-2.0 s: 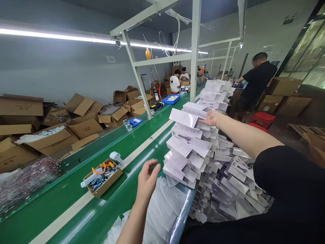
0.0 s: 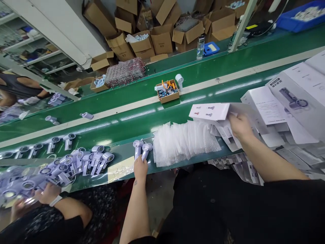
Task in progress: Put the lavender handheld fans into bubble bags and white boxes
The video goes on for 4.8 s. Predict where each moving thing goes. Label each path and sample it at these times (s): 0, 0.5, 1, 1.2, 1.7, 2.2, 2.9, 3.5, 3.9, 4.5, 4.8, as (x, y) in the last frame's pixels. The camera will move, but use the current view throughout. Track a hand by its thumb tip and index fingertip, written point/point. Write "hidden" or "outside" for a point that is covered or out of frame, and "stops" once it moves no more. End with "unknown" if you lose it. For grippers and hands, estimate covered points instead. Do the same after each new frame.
white fan box: (211, 112) (180, 111) (178, 106) (178, 106) (178, 106) (178, 106) (178, 106) (178, 106) (178, 106) (189, 107) (194, 108)
lavender handheld fan: (146, 151) (148, 153) (168, 144) (210, 148) (237, 172) (221, 161) (214, 165) (212, 165) (209, 161) (187, 97) (191, 99)
clear bubble bag: hidden hidden hidden hidden (208, 135) (209, 137) (202, 136) (201, 140) (209, 161) (185, 97) (190, 99)
left hand: (144, 159)/(142, 155) (148, 158)/(146, 158) (162, 152)/(167, 149) (204, 153)/(204, 159) (211, 144)/(211, 146) (208, 144)/(209, 146) (200, 154)/(203, 155) (206, 156)/(207, 152) (201, 157)/(202, 149) (180, 89)/(178, 90) (188, 93)/(187, 92)
right hand: (228, 112)/(225, 111) (180, 102)/(182, 99) (182, 123)/(183, 122) (212, 143)/(209, 141) (240, 163)/(237, 162) (222, 150)/(219, 149) (214, 153)/(214, 151) (214, 156)/(218, 159) (223, 158)/(226, 160) unknown

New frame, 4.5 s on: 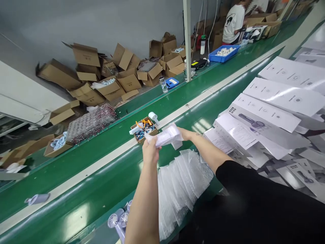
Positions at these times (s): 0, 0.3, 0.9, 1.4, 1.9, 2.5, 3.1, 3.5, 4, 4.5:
white fan box: (171, 142) (177, 140) (177, 131) (181, 132) (184, 127) stops
lavender handheld fan: (166, 136) (170, 136) (177, 129) (182, 128) (180, 127) (180, 127) hidden hidden hidden hidden
lavender handheld fan: (130, 222) (130, 222) (130, 222) (130, 222) (133, 213) (235, 193) (225, 187) (227, 193) (225, 196) (228, 209)
clear bubble bag: (164, 137) (169, 136) (177, 129) (181, 127) (180, 126) (180, 126) hidden hidden hidden hidden
clear bubble bag: hidden hidden hidden hidden hidden (200, 169) (200, 167) (203, 165) (199, 170) (207, 183)
left hand: (156, 137)/(154, 136) (165, 135)/(164, 134) (182, 136)/(179, 129) (167, 160)/(167, 155) (142, 219)/(141, 229) (213, 187)/(211, 185) (207, 175)/(209, 176) (206, 182)/(209, 183) (209, 193)/(212, 194) (214, 199)/(214, 199)

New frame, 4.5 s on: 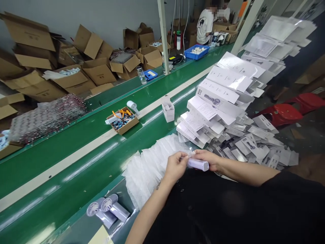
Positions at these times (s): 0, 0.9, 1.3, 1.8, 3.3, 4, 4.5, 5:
white fan box: hidden (202, 129) (188, 117) (150, 122) (151, 122) (158, 115) stops
lavender handheld fan: (197, 163) (174, 161) (139, 148) (141, 123) (153, 120) (155, 117) (155, 117) hidden
lavender handheld fan: (115, 207) hidden hidden hidden (111, 203) (182, 156) (209, 166) (195, 158)
clear bubble bag: (182, 149) (172, 159) (137, 148) (140, 124) (153, 120) (155, 117) (155, 117) hidden
clear bubble bag: hidden hidden hidden hidden hidden hidden (184, 145) (177, 141)
left hand: (186, 157)/(187, 159) (165, 158)/(164, 151) (122, 150)/(121, 149) (132, 125)/(132, 122) (114, 186)/(116, 191) (175, 162)/(178, 171) (186, 152)/(187, 154) (179, 145)/(181, 146)
right hand: (191, 155)/(193, 154) (202, 128)/(210, 125) (187, 126)/(192, 123) (155, 129)/(152, 122) (157, 118)/(151, 119) (178, 153)/(176, 154) (209, 158)/(203, 153) (193, 149)/(191, 148)

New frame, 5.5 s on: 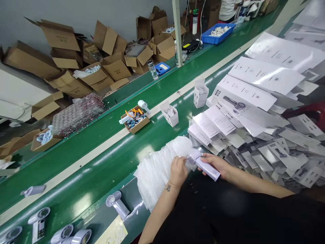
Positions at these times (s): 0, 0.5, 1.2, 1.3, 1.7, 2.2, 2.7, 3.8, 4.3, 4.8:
white fan box: hidden hidden hidden hidden (245, 116) (202, 121) (170, 131) (165, 128) (158, 123) (163, 120)
lavender handheld fan: (204, 165) (209, 165) (206, 190) (204, 187) (197, 177) (158, 158) (152, 131) (164, 128) (154, 125) (151, 126)
lavender handheld fan: hidden hidden hidden hidden hidden hidden (102, 214) (102, 214) (100, 218) (123, 189)
clear bubble bag: (183, 148) (190, 141) (204, 191) (202, 186) (195, 174) (154, 157) (150, 131) (164, 128) (154, 125) (151, 126)
left hand: (185, 161)/(189, 160) (196, 162)/(199, 163) (193, 173)/(191, 160) (202, 183)/(194, 152) (185, 158)/(183, 158) (142, 149)/(139, 152) (142, 134)/(142, 137) (170, 135)/(170, 133) (114, 202)/(114, 209) (134, 188)/(139, 191)
right hand: (200, 159)/(199, 155) (204, 155)/(207, 154) (216, 173)/(218, 175) (211, 174)/(213, 176) (262, 122)/(279, 113) (224, 122)/(229, 117) (163, 124)/(159, 119) (168, 135)/(167, 121) (160, 128)/(156, 117) (171, 164)/(173, 166)

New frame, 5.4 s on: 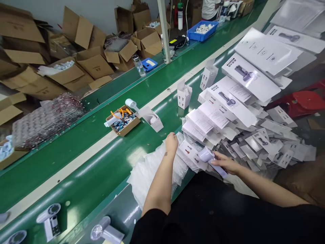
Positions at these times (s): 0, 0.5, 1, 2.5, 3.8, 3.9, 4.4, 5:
lavender handheld fan: (212, 162) (204, 157) (178, 156) (195, 181) (213, 191) (216, 193) (206, 189) (149, 174)
clear bubble bag: (176, 141) (167, 142) hidden (171, 154) (191, 165) (194, 169) (202, 181) (145, 171)
left hand: (175, 138)/(175, 136) (163, 134)/(161, 134) unknown
right hand: (211, 162)/(206, 153) (202, 159)/(196, 150) (179, 154)/(174, 153) (189, 181)/(187, 167) (206, 181)/(207, 181) (212, 184)/(216, 185) (222, 188)/(223, 187) (191, 162)/(192, 166)

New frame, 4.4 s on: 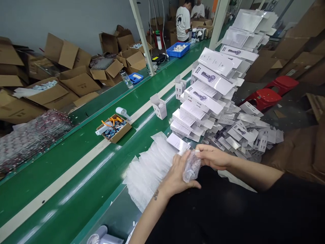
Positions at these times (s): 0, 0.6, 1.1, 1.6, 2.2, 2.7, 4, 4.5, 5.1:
white fan box: (178, 143) (179, 145) (140, 126) (141, 127) (142, 123) (151, 116) stops
lavender handheld fan: (192, 166) (145, 168) (125, 133) (139, 128) (145, 124) (150, 118) (150, 118) hidden hidden
lavender handheld fan: (103, 238) (103, 238) (103, 238) (103, 238) (103, 238) outside (187, 148) (191, 153) (188, 159)
clear bubble bag: (191, 166) (140, 169) (122, 134) (138, 129) (144, 124) (150, 117) (150, 117) hidden hidden
clear bubble bag: hidden hidden hidden hidden hidden hidden (174, 149) (171, 147) (168, 150)
left hand: (201, 187)/(189, 152) (128, 166)/(124, 167) (106, 134)/(103, 134) (135, 131)/(137, 125) (146, 125)/(147, 121) (109, 242)/outside (172, 141)/(175, 143) (170, 146)/(172, 148) (172, 160)/(175, 159)
right hand: (198, 153)/(201, 155) (180, 152)/(182, 155) (143, 121)/(135, 120) (145, 123)/(139, 120) (146, 122)/(140, 117) (140, 137)/(137, 132) (185, 143)/(181, 143) (188, 149)/(181, 146) (180, 155)/(179, 152)

